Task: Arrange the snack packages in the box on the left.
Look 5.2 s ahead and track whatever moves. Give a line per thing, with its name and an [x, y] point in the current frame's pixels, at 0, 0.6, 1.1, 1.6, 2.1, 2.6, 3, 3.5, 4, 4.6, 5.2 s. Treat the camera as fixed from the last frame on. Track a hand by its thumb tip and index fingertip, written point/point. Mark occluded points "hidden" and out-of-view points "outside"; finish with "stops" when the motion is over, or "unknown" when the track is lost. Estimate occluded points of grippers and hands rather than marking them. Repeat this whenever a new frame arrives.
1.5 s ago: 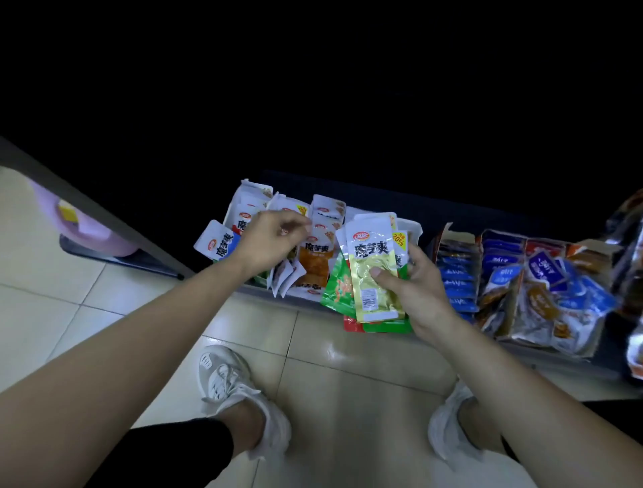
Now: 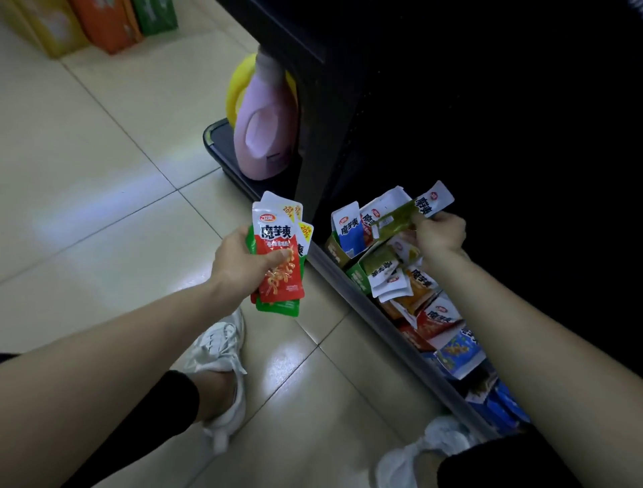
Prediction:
stack of mixed snack packets: [278, 257] [301, 258] [309, 260] [310, 263] [319, 260] [322, 256] [324, 255] [322, 257] [315, 255] [313, 245] [365, 246]
blue snack packet: [349, 229] [349, 229] hidden hidden hidden hidden hidden hidden [359, 237] [376, 215] [400, 280]
left hand: [288, 252]/[272, 234] [312, 254]/[296, 238] [320, 258]/[306, 243] [320, 263]/[308, 246] [331, 258]/[316, 242] [334, 255]/[319, 238] [334, 254]/[320, 237] [333, 255]/[318, 237] [327, 254]/[310, 239] [323, 243]/[306, 227] [373, 244]/[377, 236]
right hand: [414, 215]/[414, 222] [398, 205]/[407, 182] [391, 215]/[399, 199] [388, 215]/[395, 193] [384, 222]/[386, 220] [408, 223]/[401, 219] [405, 222]/[398, 227] [392, 209]/[394, 212] [368, 233]/[370, 223] [396, 193]/[392, 193] [422, 223]/[416, 224]

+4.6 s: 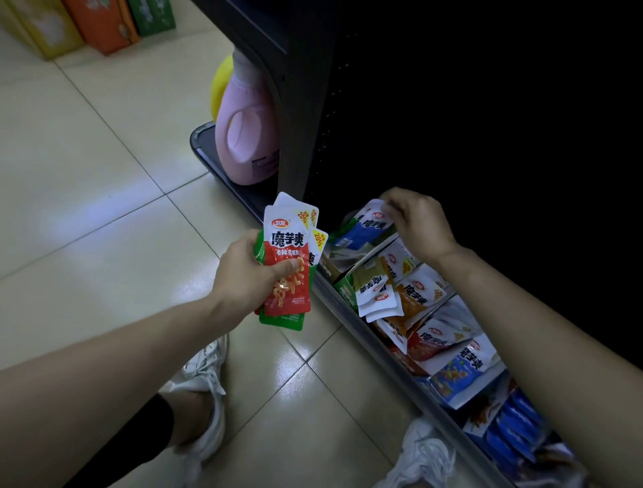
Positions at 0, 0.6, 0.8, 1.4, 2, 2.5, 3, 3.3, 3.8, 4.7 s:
stack of mixed snack packets: [287, 262] [341, 268] [345, 266] [363, 299] [476, 419] [574, 470] [561, 453] [544, 444] [515, 422] [522, 428]
blue snack packet: [364, 227] [384, 311] [371, 310] [389, 341] [418, 389] [497, 368] [473, 372] stops
left hand: [299, 260]/[281, 242] [349, 266]/[354, 256] [383, 281]/[375, 268] [388, 315]/[386, 296] [445, 382]/[446, 364] [505, 353]/[497, 359] [517, 397]/[511, 386] [533, 442]/[515, 408] [455, 365]/[459, 357] [423, 339]/[426, 327]
right hand: [385, 204]/[382, 204] [407, 243]/[400, 244] [404, 240]/[398, 236] [379, 354]/[394, 321] [455, 434]/[474, 409] [554, 459]/[577, 464] [553, 467]/[542, 434] [526, 458]/[536, 440] [505, 426]/[497, 406] [501, 437]/[494, 405]

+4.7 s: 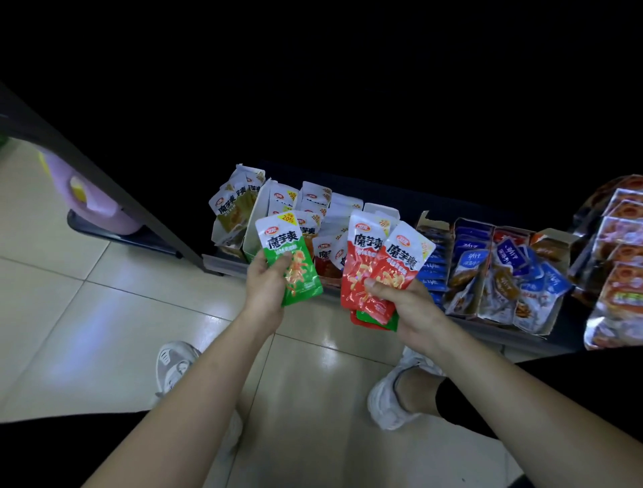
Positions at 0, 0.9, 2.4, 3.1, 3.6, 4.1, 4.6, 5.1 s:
stack of mixed snack packets: [382, 272] [376, 280] [404, 278] [402, 280] [388, 277] [363, 277] [374, 280] [358, 303]
bunch of red snack packets: [376, 267] [311, 273] [336, 235] [344, 241] [336, 245] stops
bunch of green snack packets: hidden [376, 277] [404, 278] [401, 281] [387, 275] [333, 267] [287, 245] [334, 274]
red snack packet: hidden hidden hidden hidden hidden hidden [353, 289] [372, 350]
left hand: [292, 258]/[294, 248] [311, 259]/[303, 251] [328, 240]/[313, 252] [339, 252]/[335, 258] [347, 255]/[343, 246] [328, 269]/[325, 259] [292, 253]/[289, 242] [349, 281]/[331, 258]
right hand: [362, 286]/[367, 270] [360, 282]/[374, 267] [394, 277]/[413, 266] [390, 285]/[403, 272] [384, 283]/[384, 272] [367, 285]/[364, 273] [369, 284]/[366, 275] [339, 308]/[345, 295]

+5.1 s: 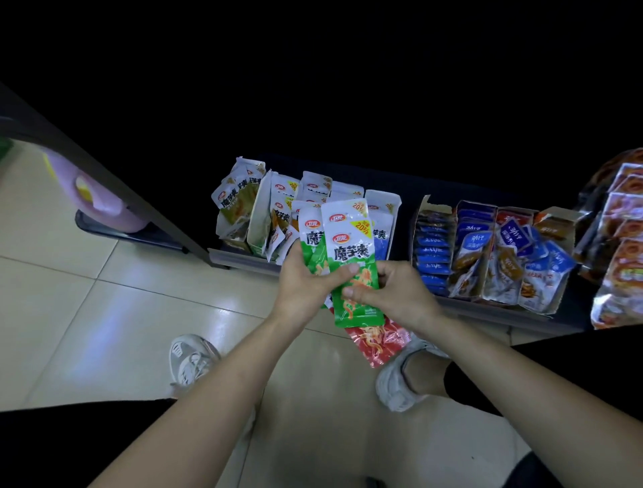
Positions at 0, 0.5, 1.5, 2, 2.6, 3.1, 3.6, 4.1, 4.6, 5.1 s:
stack of mixed snack packets: [362, 287] [357, 289] [371, 268] [339, 246] [318, 238] [316, 246] [337, 246] [350, 235] [349, 233] [346, 226]
bunch of green snack packets: [337, 260] [331, 266] [290, 285] [187, 223] [221, 189] [239, 203] [244, 207] [258, 208] [276, 190] [276, 190]
yellow snack packets: hidden hidden hidden hidden hidden hidden hidden hidden [238, 220] [268, 230]
red snack packet: [377, 332] [369, 320] [361, 302] [333, 284] [316, 275] [322, 273] [343, 261] [354, 249] [351, 249] [348, 243]
left hand: [352, 266]/[333, 245] [323, 259]/[323, 244] [287, 286]/[282, 272] [192, 231]/[182, 234] [233, 194]/[219, 189] [253, 214]/[245, 215] [244, 211]/[234, 212] [276, 229]/[264, 220] [237, 224]/[238, 231] [249, 207]/[254, 206]
right hand: [344, 292]/[348, 280] [361, 272]/[355, 275] [373, 295]/[367, 273] [341, 269]/[338, 251] [326, 258]/[319, 241] [330, 256]/[323, 240] [351, 245]/[348, 237] [367, 234]/[365, 223] [361, 234]/[359, 224] [364, 227]/[362, 222]

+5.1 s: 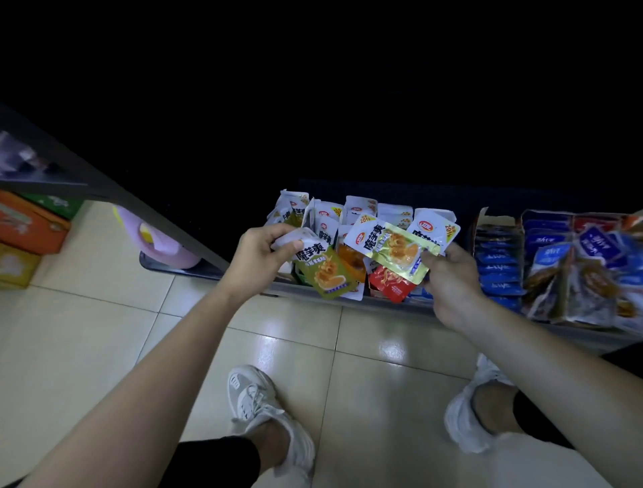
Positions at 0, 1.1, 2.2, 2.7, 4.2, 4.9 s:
stack of mixed snack packets: [400, 252] [374, 309] [381, 293] [401, 282] [363, 295] [361, 291]
yellow snack packets: [320, 264] [349, 293] [323, 291] [321, 289] [277, 240] [276, 246]
red snack packet: [404, 270] [386, 357] [388, 346] [378, 341] [354, 318] [352, 311]
orange snack packet: hidden hidden [392, 271] [405, 269] [368, 286] [367, 279]
left hand: [299, 242]/[304, 241] [344, 270]/[312, 259] [346, 291]/[331, 272] [333, 287]/[326, 273] [274, 245]/[262, 254] [261, 251]/[258, 262]
right hand: [421, 252]/[418, 246] [360, 319]/[362, 294] [373, 293]/[380, 273] [384, 288]/[380, 278] [354, 301]/[355, 293] [355, 294]/[356, 287]

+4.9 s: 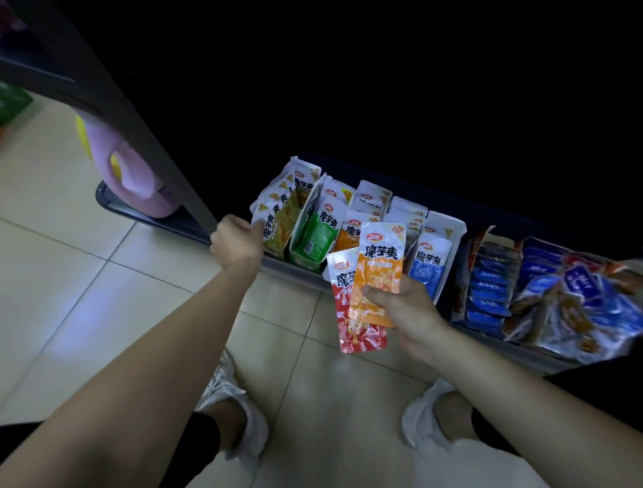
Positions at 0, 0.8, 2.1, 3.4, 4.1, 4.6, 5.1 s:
red snack packet: [354, 304] [360, 317] [384, 257] [381, 263] stops
orange snack packet: [378, 274] [411, 293] [464, 284] [368, 191] [360, 218] [354, 232] [357, 234]
left hand: [258, 218]/[252, 229] [353, 307]/[350, 304] [378, 268]/[368, 272] [340, 250]/[338, 247] [344, 261]/[348, 248] [337, 266]/[340, 253] [339, 265]/[342, 253]
right hand: [362, 287]/[363, 279] [397, 306]/[399, 300] [457, 289]/[457, 286] [389, 185]/[383, 183] [376, 228]/[359, 206] [362, 220]/[361, 191] [363, 215]/[363, 214]

